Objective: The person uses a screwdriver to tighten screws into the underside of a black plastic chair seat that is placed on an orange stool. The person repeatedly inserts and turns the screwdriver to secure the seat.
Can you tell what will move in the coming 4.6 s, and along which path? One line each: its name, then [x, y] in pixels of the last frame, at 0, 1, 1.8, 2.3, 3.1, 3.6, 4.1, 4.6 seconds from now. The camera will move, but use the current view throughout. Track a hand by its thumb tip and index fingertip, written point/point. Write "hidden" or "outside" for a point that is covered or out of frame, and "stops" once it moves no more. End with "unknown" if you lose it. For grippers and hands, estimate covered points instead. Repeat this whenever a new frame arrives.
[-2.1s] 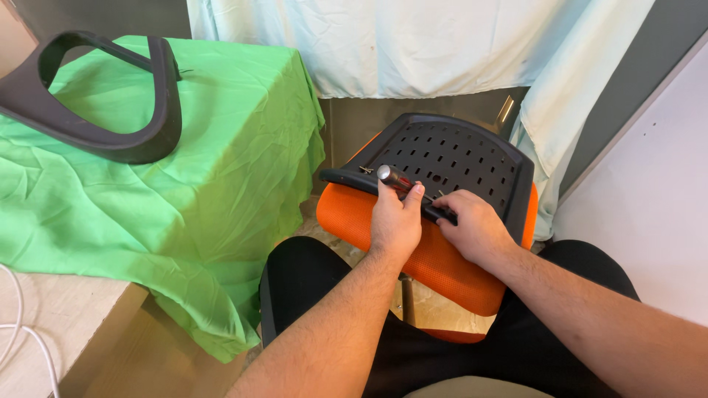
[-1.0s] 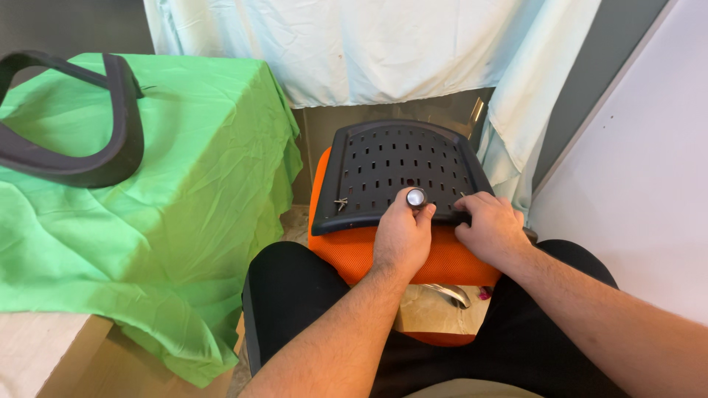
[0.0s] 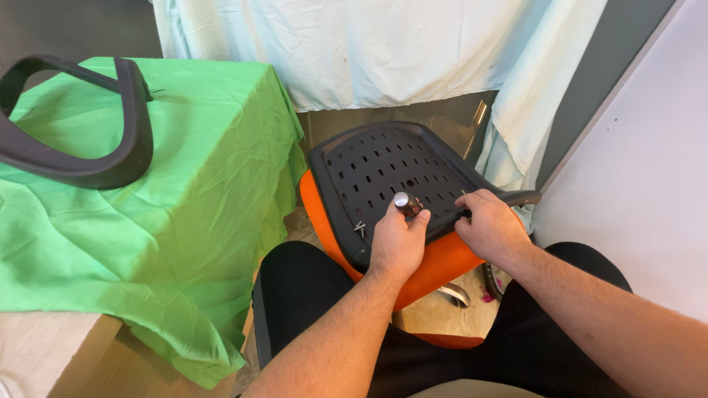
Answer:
red and black screwdriver: [407, 206] [412, 238] [408, 235] [410, 242] [401, 236] stops
orange padded swivel stool: [429, 263] [368, 271] [361, 272] stops
small metal screw: hidden [451, 250] hidden hidden hidden [439, 264] [442, 255] [441, 261]
left hand: [425, 213]/[417, 210] [432, 241]/[423, 233] [427, 238]/[418, 231] [431, 243]/[422, 233] [422, 236]/[413, 231] stops
right hand: [465, 222]/[461, 206] [462, 262]/[459, 262] [451, 254]/[446, 249] [456, 261]/[453, 265] [445, 263]/[442, 264] [443, 260]/[438, 261] [448, 254]/[438, 246] [445, 258]/[436, 256]

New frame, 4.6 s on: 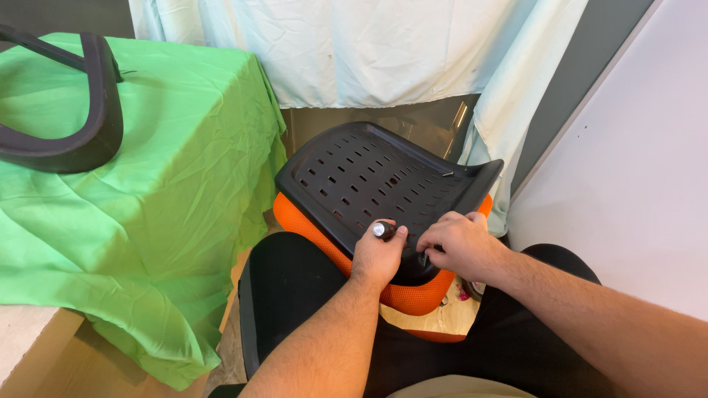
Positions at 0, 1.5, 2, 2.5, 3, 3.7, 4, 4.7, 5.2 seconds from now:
red and black screwdriver: [383, 230] [384, 232] [385, 234] [386, 234] [416, 240] [444, 218] [448, 219] [467, 201] [461, 200]
left hand: [405, 228]/[396, 227] [406, 232]/[396, 228] [406, 233]/[398, 228] [408, 235]/[399, 229] [415, 250]/[410, 235] [437, 262]/[426, 258] [439, 260]/[431, 260] [435, 259]/[428, 249] [435, 259]/[429, 254]
right hand: [429, 254]/[421, 252] [435, 254]/[436, 258] [430, 261]/[439, 257] [433, 258]/[445, 254] [417, 254]/[399, 223] [448, 222]/[447, 210] [454, 223]/[453, 212] [479, 176]/[481, 167] [472, 181]/[484, 146]

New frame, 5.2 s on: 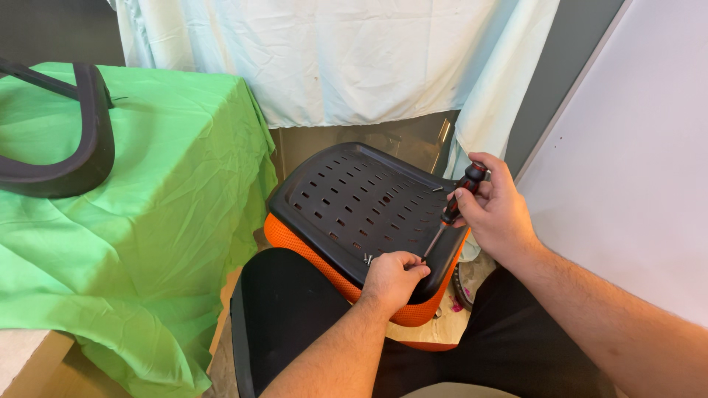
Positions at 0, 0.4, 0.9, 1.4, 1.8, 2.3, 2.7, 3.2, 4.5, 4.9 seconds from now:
red and black screwdriver: [451, 211] [446, 214] [438, 216] [437, 219] [434, 217] [442, 217] [443, 212] [445, 208] stops
left hand: [429, 269]/[423, 265] [427, 269]/[426, 263] [432, 272]/[430, 268] [431, 276]/[419, 273] [429, 277]/[421, 275] [458, 232]/[446, 223] [448, 224]/[444, 214] [445, 219]/[443, 215] [448, 217]/[440, 211] [445, 214]/[449, 215]
right hand: [461, 192]/[471, 158] [448, 198]/[456, 163] [440, 198]/[442, 162] [436, 198]/[431, 168] [443, 195]/[432, 166] [444, 196]/[437, 177] [462, 186]/[439, 185] [464, 188]/[437, 190] [464, 183]/[443, 184] [463, 185]/[442, 186]

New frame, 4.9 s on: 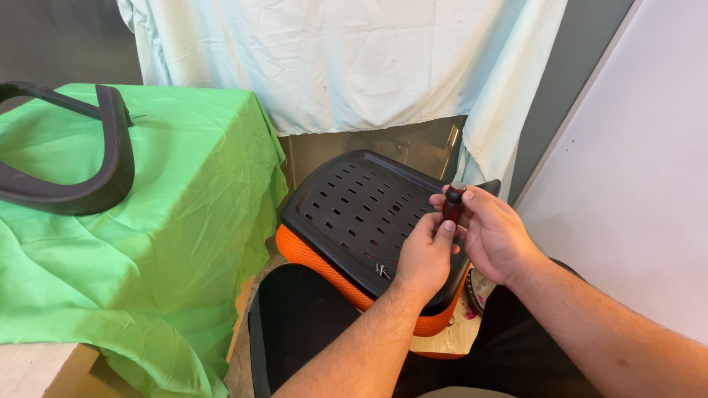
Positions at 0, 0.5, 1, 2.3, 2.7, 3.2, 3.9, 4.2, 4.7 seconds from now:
left hand: [453, 221]/[457, 222] [453, 226]/[457, 223] [455, 228]/[455, 227] [458, 230]/[456, 225] stops

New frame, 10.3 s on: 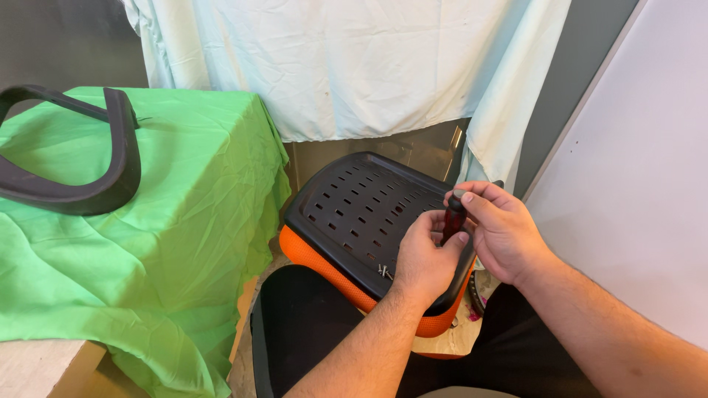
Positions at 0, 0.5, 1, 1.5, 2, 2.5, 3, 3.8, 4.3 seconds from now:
left hand: [463, 235]/[452, 219] [464, 234]/[450, 215] [460, 234]/[460, 222] [455, 232]/[458, 222] [439, 286]/[433, 283] [441, 280]/[436, 276] [442, 282]/[434, 277] stops
right hand: [470, 190]/[458, 186] [472, 193]/[454, 189] [476, 193]/[457, 188] [468, 202]/[453, 185] [465, 213]/[439, 180] [451, 221]/[435, 187] [453, 221]/[442, 188] [455, 223]/[438, 182] [455, 220]/[446, 180]

